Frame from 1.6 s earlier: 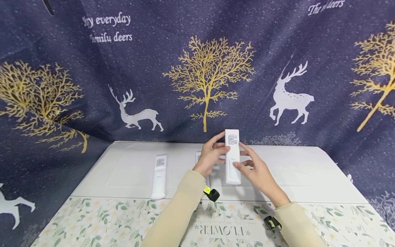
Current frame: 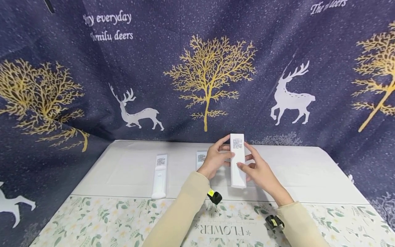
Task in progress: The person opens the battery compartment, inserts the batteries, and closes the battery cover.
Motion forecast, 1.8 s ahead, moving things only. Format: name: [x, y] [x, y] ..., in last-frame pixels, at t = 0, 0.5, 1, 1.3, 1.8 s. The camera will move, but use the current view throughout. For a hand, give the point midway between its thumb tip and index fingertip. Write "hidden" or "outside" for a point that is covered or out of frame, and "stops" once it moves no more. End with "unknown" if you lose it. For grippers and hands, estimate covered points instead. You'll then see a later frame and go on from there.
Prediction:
white remote control: [238, 161] [238, 168] [240, 176] stops
left hand: [232, 145] [232, 153] [236, 162] stops
right hand: [241, 154] [240, 162] [240, 169] [240, 171] [240, 173]

